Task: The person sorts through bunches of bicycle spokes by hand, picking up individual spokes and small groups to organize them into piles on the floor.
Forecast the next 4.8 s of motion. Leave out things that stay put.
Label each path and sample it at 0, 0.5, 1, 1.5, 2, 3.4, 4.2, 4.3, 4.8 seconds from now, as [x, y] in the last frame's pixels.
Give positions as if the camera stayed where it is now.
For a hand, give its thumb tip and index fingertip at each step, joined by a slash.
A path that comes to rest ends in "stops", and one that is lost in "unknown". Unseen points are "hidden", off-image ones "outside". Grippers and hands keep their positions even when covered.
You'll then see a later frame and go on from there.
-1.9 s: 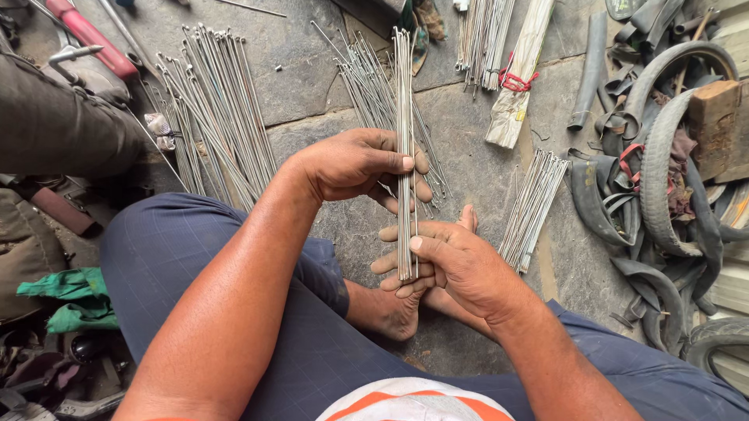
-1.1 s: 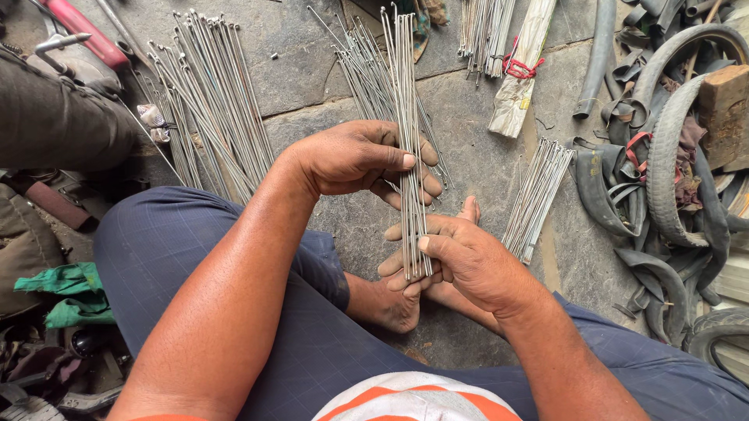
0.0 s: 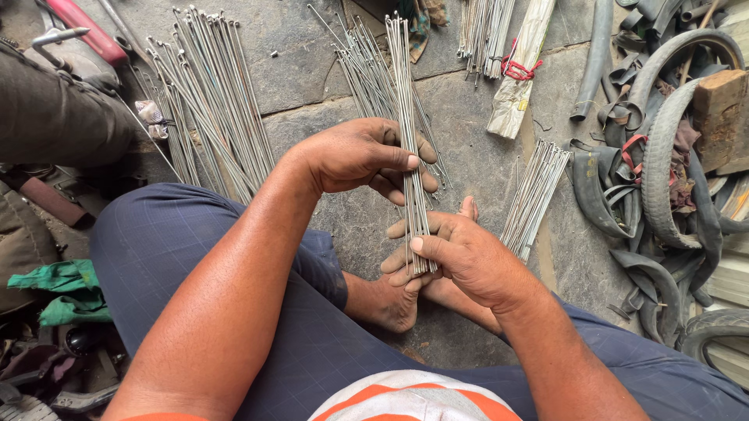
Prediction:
bunch of metal spokes: [410, 146] [407, 144] [409, 142] [413, 138] [536, 205] [521, 209] [517, 206] [518, 204] [539, 208]
left hand: [417, 157]/[430, 156] [417, 156]/[431, 153] [412, 154]/[435, 152] [416, 157]/[424, 157] [411, 185]/[403, 165] [392, 297]/[374, 287] [560, 318]/[550, 295] [569, 329]/[560, 303] [534, 330]/[531, 305]
right hand: [414, 239]/[394, 234] [415, 242]/[393, 232] [410, 246]/[400, 238] [418, 216]/[395, 220] [473, 197]/[474, 196] [513, 228]/[513, 227] [506, 205]/[530, 208] [505, 207]/[530, 211] [436, 155]/[442, 143]

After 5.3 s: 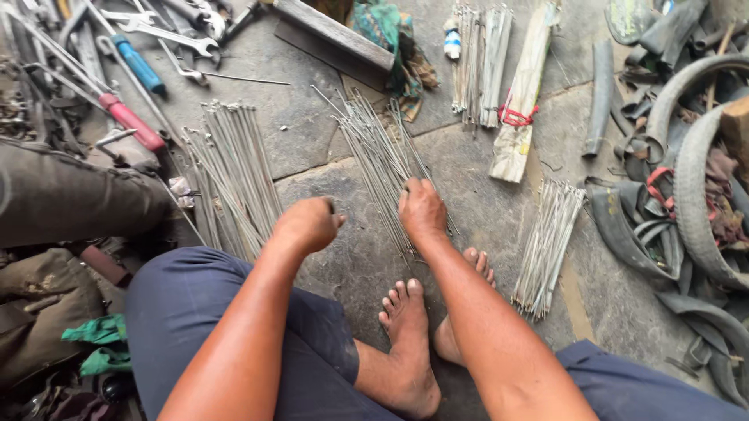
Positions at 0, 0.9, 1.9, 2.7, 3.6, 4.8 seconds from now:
single metal spoke: hidden hidden [399, 224] [386, 222] [368, 229] [358, 210]
left hand: [345, 217]/[329, 217] [347, 204]/[340, 204] [356, 206]/[354, 205] [331, 188]/[336, 192] [324, 172]/[322, 164] [339, 164]/[352, 169]
right hand: [402, 196]/[408, 189] [402, 198]/[406, 194] [393, 203]/[393, 199] [382, 209]/[379, 201] [362, 217]/[357, 213] [360, 213]/[355, 217]

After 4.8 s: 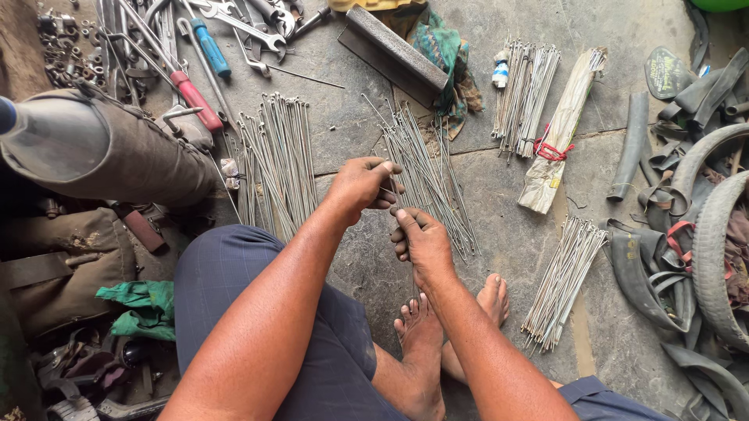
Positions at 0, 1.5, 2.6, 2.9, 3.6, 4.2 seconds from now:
single metal spoke: [398, 210] [404, 238] [406, 254] [389, 248] [417, 239] [477, 204]
left hand: [388, 164]/[399, 171] [401, 174]/[401, 177] [369, 174]/[356, 179] [378, 186]/[377, 190] [361, 194]/[361, 205] [467, 253]/[473, 257]
right hand: [400, 213]/[394, 216] [411, 209]/[408, 212] [404, 216]/[394, 214] [387, 222]/[375, 222] [415, 199]/[410, 202] [482, 164]/[478, 167]

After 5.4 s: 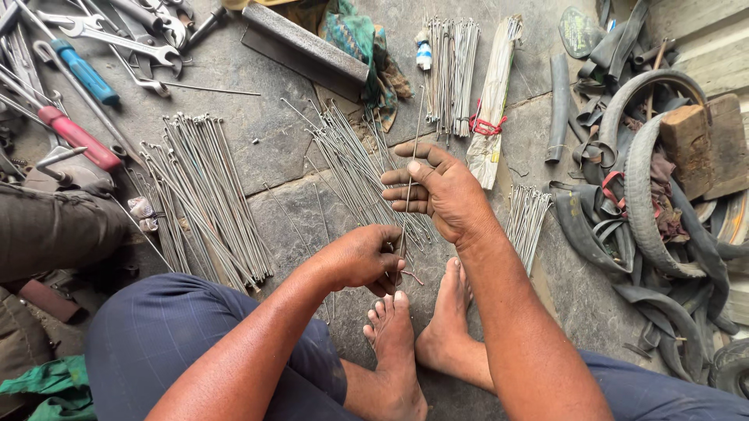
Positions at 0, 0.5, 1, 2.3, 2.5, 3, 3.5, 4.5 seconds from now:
single metal spoke: [411, 181] [225, 209] hidden hidden hidden hidden hidden hidden
single metal spoke: [324, 222] [324, 222] [324, 222] [314, 226] [311, 228] [309, 226] [300, 223] [313, 219]
left hand: [405, 261]/[400, 263] [241, 214]/[237, 208] [204, 219]/[196, 215] [276, 137]/[290, 145] [271, 132]/[287, 144] [275, 130]/[289, 147] [255, 132]/[270, 146] [288, 140]/[299, 154]
right hand: [412, 162]/[400, 152] [377, 192]/[368, 180] [334, 251]/[339, 246] [325, 235]/[308, 229] [325, 237]/[307, 235] [328, 231]/[309, 229] [332, 259]/[316, 248] [331, 236]/[317, 233]

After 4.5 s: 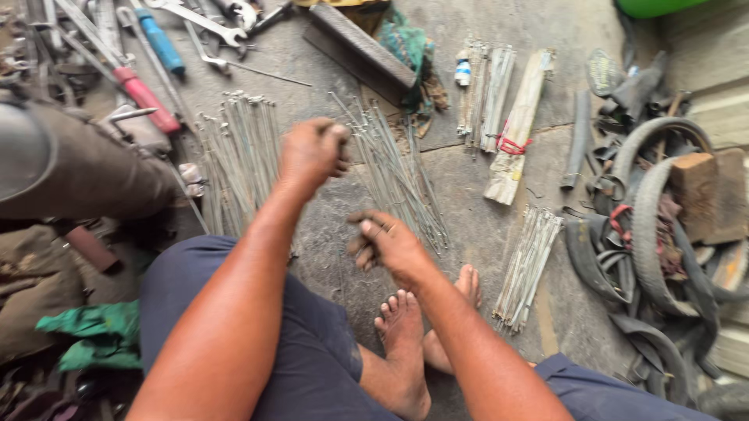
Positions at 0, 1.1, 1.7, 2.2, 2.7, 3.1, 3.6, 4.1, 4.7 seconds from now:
single metal spoke: [357, 205] [467, 115] hidden hidden hidden hidden hidden hidden hidden
single metal spoke: hidden hidden [339, 211] [395, 205] [403, 206] [381, 202] [374, 199] [372, 199] [374, 212]
left hand: [343, 130]/[350, 144] [299, 124]/[304, 129] [305, 134]/[305, 135] [348, 170]/[362, 161] [376, 147]/[386, 141] [361, 128]/[376, 138] [361, 120]/[371, 140] [359, 117]/[369, 139] [342, 111]/[353, 131]
right hand: [366, 225]/[351, 221] [453, 118]/[449, 123] [338, 225]/[353, 221] [400, 195]/[404, 187] [405, 208]/[411, 209] [381, 220]/[373, 218] [378, 219]/[365, 206] [378, 219]/[364, 206] [377, 227]/[360, 223]

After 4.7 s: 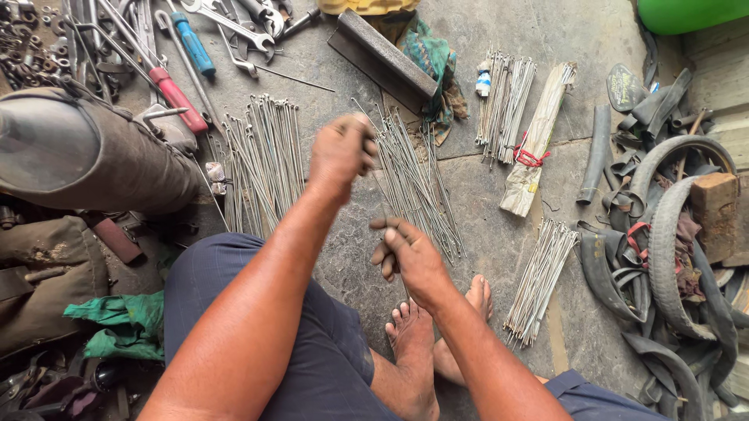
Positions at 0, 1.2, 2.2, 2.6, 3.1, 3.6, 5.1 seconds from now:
single metal spoke: [387, 216] [367, 202] [373, 206] [394, 214] [388, 213] [387, 211] [555, 288]
left hand: [362, 116]/[370, 136] [329, 103]/[341, 120] [353, 121]/[361, 138] [380, 138]/[384, 157] [367, 133]/[372, 150] [366, 127]/[372, 145] [380, 175]/[368, 178]
right hand: [388, 231]/[372, 226] [390, 250]/[374, 257] [388, 240]/[374, 253] [398, 206]/[385, 223] [397, 217]/[380, 227] [393, 230]/[377, 233] [555, 294]/[557, 290]

